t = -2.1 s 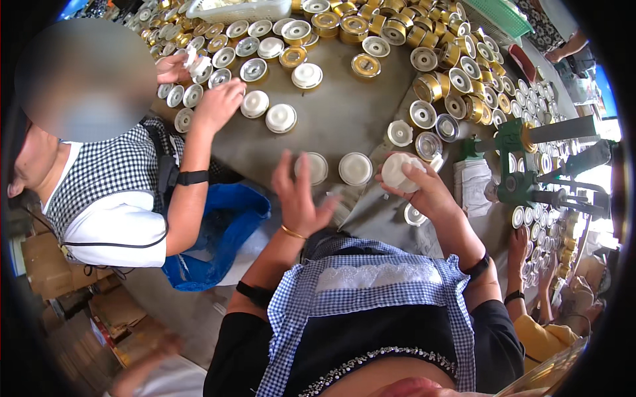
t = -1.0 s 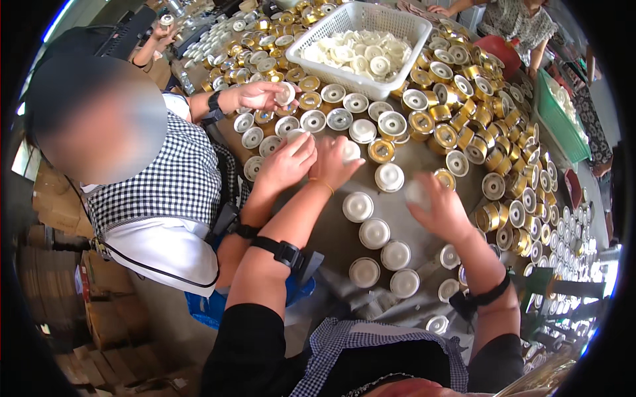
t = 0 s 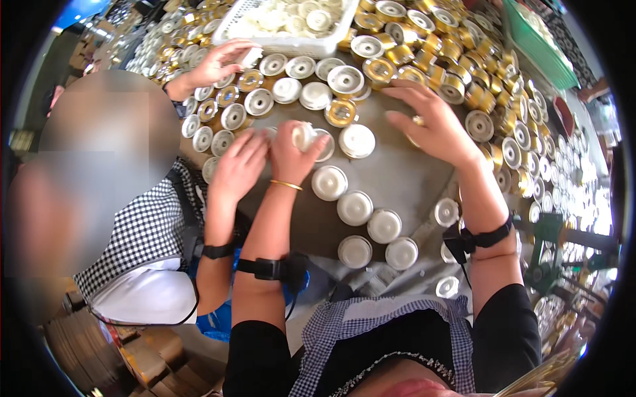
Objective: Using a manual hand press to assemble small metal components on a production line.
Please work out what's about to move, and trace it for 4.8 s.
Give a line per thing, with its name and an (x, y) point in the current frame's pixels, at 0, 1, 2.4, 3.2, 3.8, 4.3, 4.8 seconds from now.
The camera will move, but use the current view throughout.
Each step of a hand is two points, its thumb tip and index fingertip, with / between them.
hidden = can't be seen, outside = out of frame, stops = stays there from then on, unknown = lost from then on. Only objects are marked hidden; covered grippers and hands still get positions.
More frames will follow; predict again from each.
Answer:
white notched plastic insert: (303, 136) (322, 138) (315, 105) (298, 137) stops
bunch of metal springs: hidden hidden hidden hidden hidden (227, 288) (232, 302)
left hand: (327, 139)/(303, 123) (336, 148)/(326, 121) (340, 142)/(318, 112) (259, 263)/(236, 261) (251, 256)/(235, 254) (217, 284)/(214, 274) (236, 248)/(233, 229)
right hand: (394, 118)/(390, 92) (443, 228)/(438, 203) (450, 224)/(450, 198) (465, 245)/(470, 217) (444, 245)/(447, 218) (425, 192)/(425, 162) (311, 240)/(308, 207)

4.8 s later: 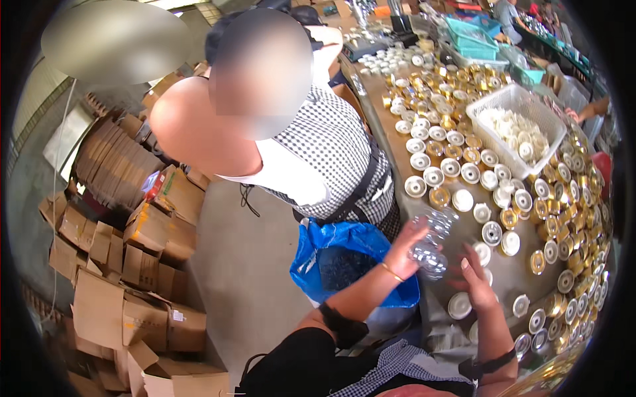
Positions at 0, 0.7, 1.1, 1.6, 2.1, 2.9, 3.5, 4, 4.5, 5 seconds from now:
bunch of metal springs: (431, 243) (456, 244) (449, 238) (456, 245) (446, 242) stops
small tangle of metal springs: hidden (484, 265) (515, 265) (507, 267) (469, 254) (492, 227) (526, 218) (517, 227) (510, 226) (517, 229)
left hand: (425, 228)/(429, 218) (451, 229)/(460, 230) (450, 227)/(452, 224) (443, 220)/(439, 213) (472, 240)/(475, 233) (482, 208)/(485, 218) (465, 195)/(469, 210) (452, 165)/(449, 152) (482, 172)/(477, 144) (476, 167)/(484, 183)
right hand: (464, 261)/(465, 248) (476, 259)/(477, 261) (526, 251)/(519, 253) (520, 254)/(511, 255) (480, 241)/(474, 242) (491, 231)/(500, 219) (529, 219)/(530, 213) (521, 225)/(523, 220) (520, 224)/(516, 223) (511, 231)/(520, 220)

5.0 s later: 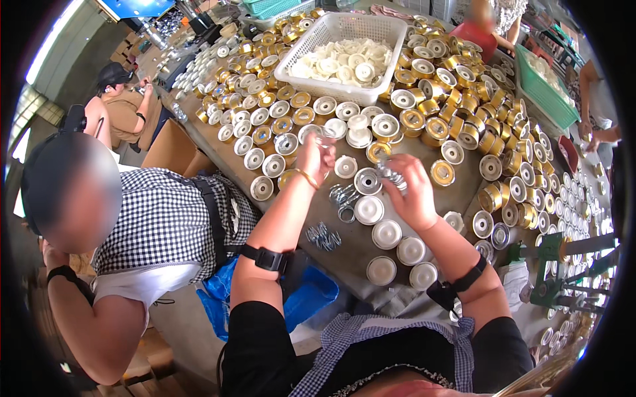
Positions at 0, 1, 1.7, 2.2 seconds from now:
small tangle of metal springs: (392, 175) (391, 180) (394, 192) (370, 195)
left hand: (313, 131)/(332, 140) (374, 166)/(385, 180) (386, 190)/(387, 184) (354, 183)/(371, 190)
right hand: (388, 180)/(390, 164) (387, 185)/(397, 166) (409, 185)/(410, 177) (427, 181)/(418, 177)

